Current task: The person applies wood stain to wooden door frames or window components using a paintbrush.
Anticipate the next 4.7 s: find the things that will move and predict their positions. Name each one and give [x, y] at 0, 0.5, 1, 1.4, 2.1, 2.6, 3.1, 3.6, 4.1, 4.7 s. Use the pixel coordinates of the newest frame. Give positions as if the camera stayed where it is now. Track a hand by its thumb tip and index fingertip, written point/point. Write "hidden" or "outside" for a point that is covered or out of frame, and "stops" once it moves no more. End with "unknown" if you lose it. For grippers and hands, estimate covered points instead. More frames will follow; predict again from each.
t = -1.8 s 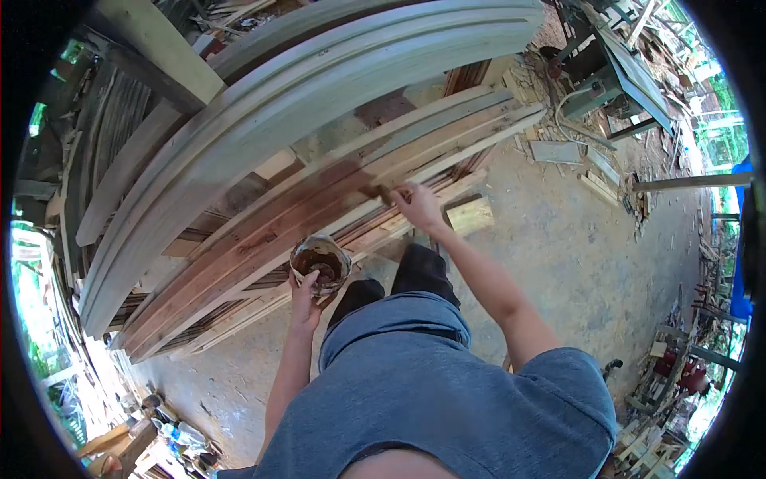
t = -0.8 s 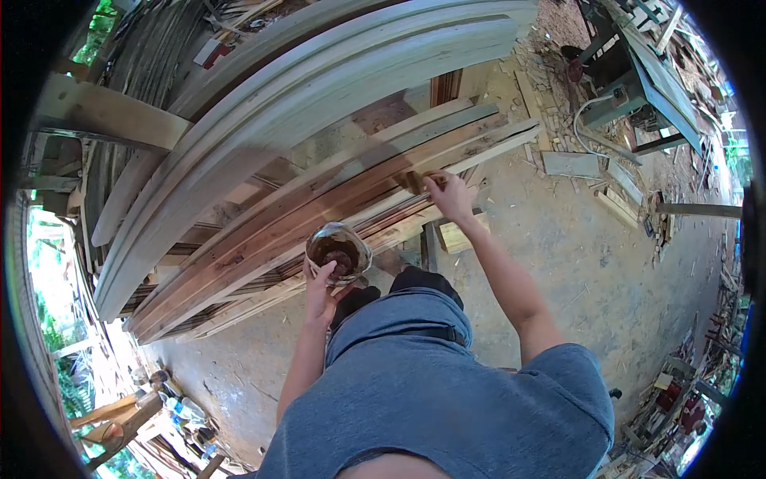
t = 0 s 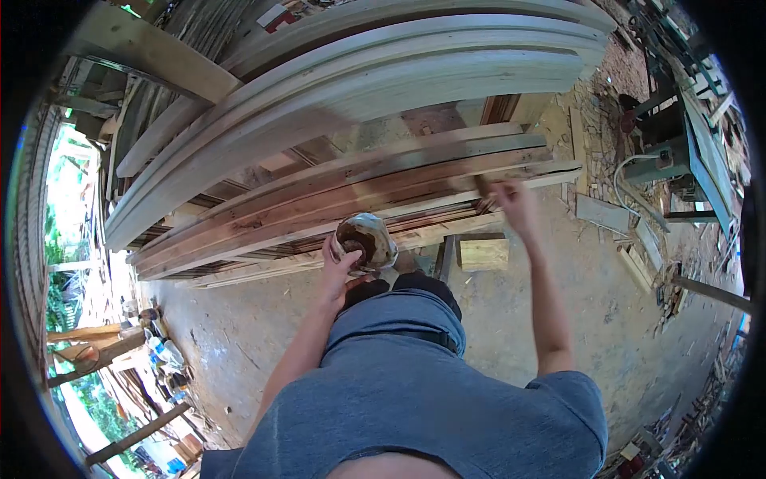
wooden-handled paintbrush: [492, 188] [392, 226] [471, 167] [549, 135] [426, 129] [438, 137] [391, 145] [372, 230] [563, 112] [402, 133]
small plastic container of wood stain: [364, 243] [375, 240] [332, 255] [330, 251] [324, 261] [328, 255] [317, 252] [356, 225] [362, 227] [337, 233]
left hand: [360, 253]/[337, 236] [368, 252]/[341, 226] [330, 263]/[310, 256] [327, 260]/[307, 253] [320, 271]/[304, 266] [323, 264]/[308, 257] [312, 261]/[297, 253] [353, 238]/[330, 222] [358, 236]/[341, 221] [333, 242]/[319, 233]
right hand: [495, 188]/[494, 184] [398, 229]/[396, 222] [481, 169]/[480, 168] [549, 138]/[555, 145] [445, 120]/[438, 124] [428, 138]/[431, 137] [392, 144]/[392, 143] [385, 243]/[375, 226] [561, 119]/[564, 113] [428, 147]/[427, 127]

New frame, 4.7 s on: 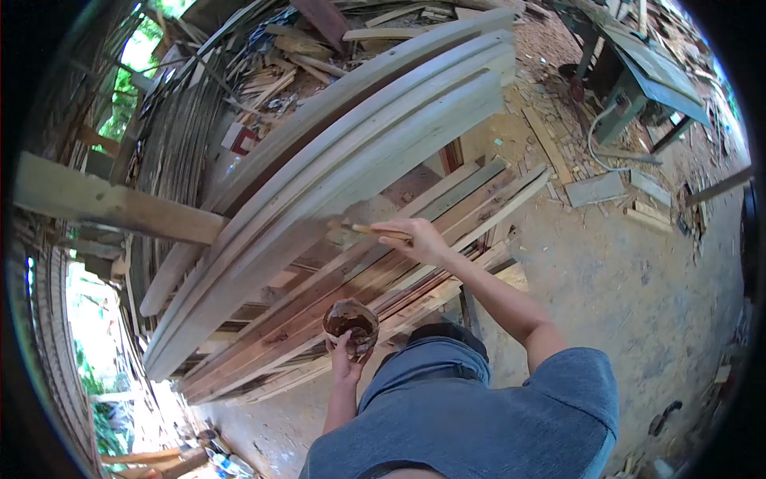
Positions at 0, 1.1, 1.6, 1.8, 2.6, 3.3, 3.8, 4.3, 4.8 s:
wooden-handled paintbrush: [365, 229] [444, 179] [451, 136] [350, 234] [264, 288] [405, 188] [282, 292] [447, 169] [266, 298]
small plastic container of wood stain: [351, 326] [354, 317] [351, 324] [351, 322] [291, 362] [301, 363] [300, 360] [312, 348] [299, 359]
left hand: [349, 335]/[336, 330] [351, 323]/[344, 317] [349, 333]/[334, 329] [349, 333]/[331, 331] [288, 372]/[283, 366] [296, 372]/[293, 366] [296, 370]/[294, 365] [308, 359]/[307, 354] [295, 370]/[292, 364]
right hand: [391, 231]/[384, 214] [450, 194]/[451, 182] [449, 157]/[455, 144] [373, 243]/[367, 229] [283, 303]/[277, 291] [401, 204]/[412, 192] [302, 305]/[289, 293] [448, 185]/[453, 173] [281, 309]/[272, 298]

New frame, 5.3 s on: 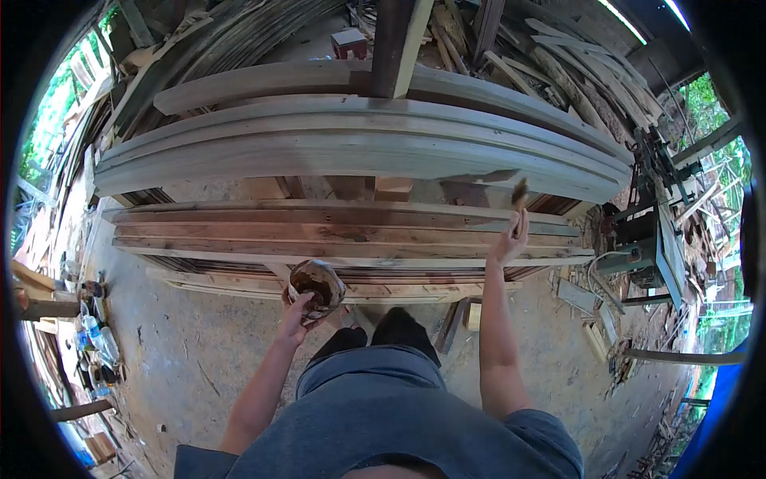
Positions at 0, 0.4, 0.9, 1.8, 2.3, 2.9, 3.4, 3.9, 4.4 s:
wooden-handled paintbrush: [519, 204] [367, 179] [448, 191] [446, 186] [347, 187] [307, 195] [340, 177] [232, 179] [330, 188]
small plastic container of wood stain: [316, 289] [330, 284] [327, 278] [308, 285] [249, 274] [232, 268] [211, 270] [209, 265] [206, 279]
left hand: [312, 295]/[296, 285] [325, 292]/[310, 283] [324, 288]/[301, 277] [306, 295]/[283, 287] [246, 282]/[230, 276] [225, 275]/[216, 264] [204, 276]/[200, 268] [201, 273]/[199, 263] [200, 284]/[195, 276]
right hand: [511, 213]/[518, 206] [377, 200]/[381, 184] [450, 222]/[456, 211] [440, 203]/[448, 193] [354, 205]/[357, 193] [311, 213]/[317, 200] [335, 196]/[344, 185] [236, 203]/[238, 188] [329, 206]/[338, 195]

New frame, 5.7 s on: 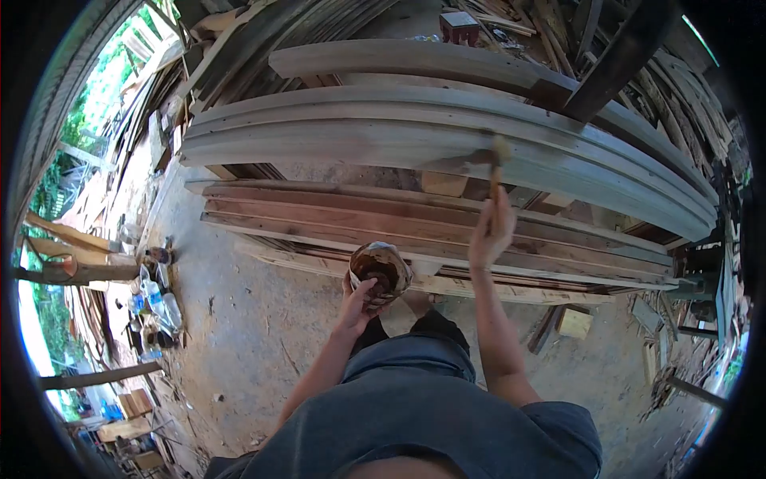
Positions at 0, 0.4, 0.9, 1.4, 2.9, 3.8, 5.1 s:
wooden-handled paintbrush: [497, 174] [367, 159] [385, 170] [280, 254] [415, 186] [260, 162] [350, 186]
small plastic container of wood stain: [378, 272] [302, 256] [302, 240] [289, 244] [279, 261] [225, 241] [225, 239]
left hand: [372, 283]/[356, 270] [295, 262]/[287, 254] [290, 247]/[286, 231] [280, 255]/[272, 233] [271, 270]/[261, 256] [217, 245]/[216, 235] [216, 242]/[217, 233]
right hand: [488, 204]/[499, 190] [378, 190]/[382, 174] [380, 198]/[392, 184] [282, 264]/[287, 256] [405, 208]/[415, 196] [264, 185]/[270, 172] [338, 202]/[351, 194]

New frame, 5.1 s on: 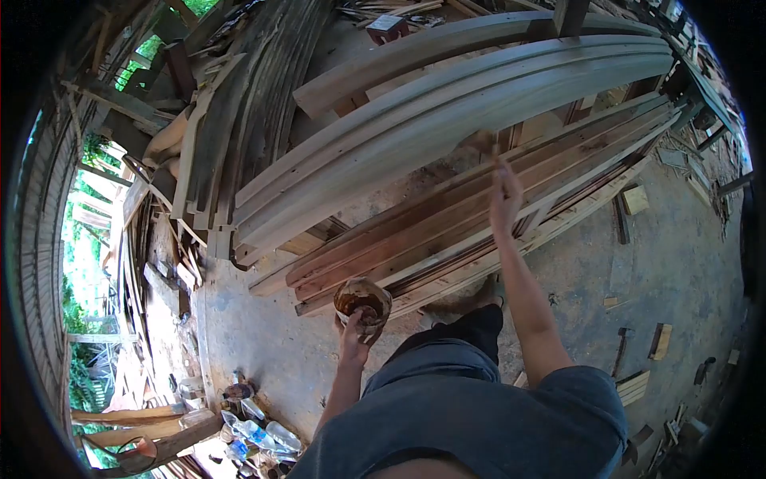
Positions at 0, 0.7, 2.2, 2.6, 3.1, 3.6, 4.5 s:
wooden-handled paintbrush: [494, 154] [366, 219] [384, 258] [353, 212] [269, 257] [312, 220] [364, 197]
small plastic container of wood stain: [361, 307] [365, 306] [374, 322] [322, 337] [279, 352] [280, 340] [291, 346]
left hand: [358, 314]/[342, 309] [363, 314]/[346, 309] [373, 334]/[350, 331] [320, 348]/[308, 345] [276, 361]/[269, 355] [275, 349]/[268, 339] [285, 353]/[279, 340]
right hand: [494, 174]/[496, 163] [388, 230]/[385, 217] [411, 265]/[405, 254] [357, 226]/[367, 210] [282, 272]/[281, 258] [310, 243]/[322, 224] [357, 221]/[373, 204]

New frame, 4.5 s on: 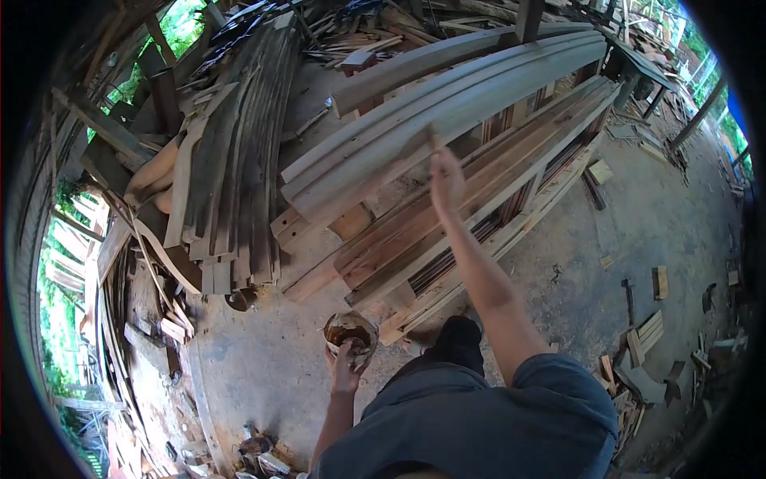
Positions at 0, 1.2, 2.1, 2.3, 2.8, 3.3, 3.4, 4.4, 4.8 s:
wooden-handled paintbrush: [436, 144] [508, 387] [373, 316] [424, 285] [363, 324] [436, 281] [438, 278] [491, 236] [447, 312]
small plastic container of wood stain: [351, 339] [482, 376] [426, 397] [427, 386] [425, 393] [430, 400] [437, 398] [460, 371] [453, 365]
left hand: [349, 345]/[332, 340] [487, 388]/[457, 382] [427, 404]/[409, 407] [428, 393]/[409, 396] [423, 401]/[406, 401] [429, 407]/[411, 409] [436, 405]/[418, 407] [462, 378]/[441, 381] [458, 368]/[432, 376]
right hand: [433, 163]/[441, 151] [518, 390]/[512, 382] [385, 326]/[380, 314] [426, 299]/[425, 285] [378, 338]/[374, 324] [438, 294]/[440, 282] [437, 296]/[440, 284] [487, 250]/[489, 238] [462, 320]/[454, 308]

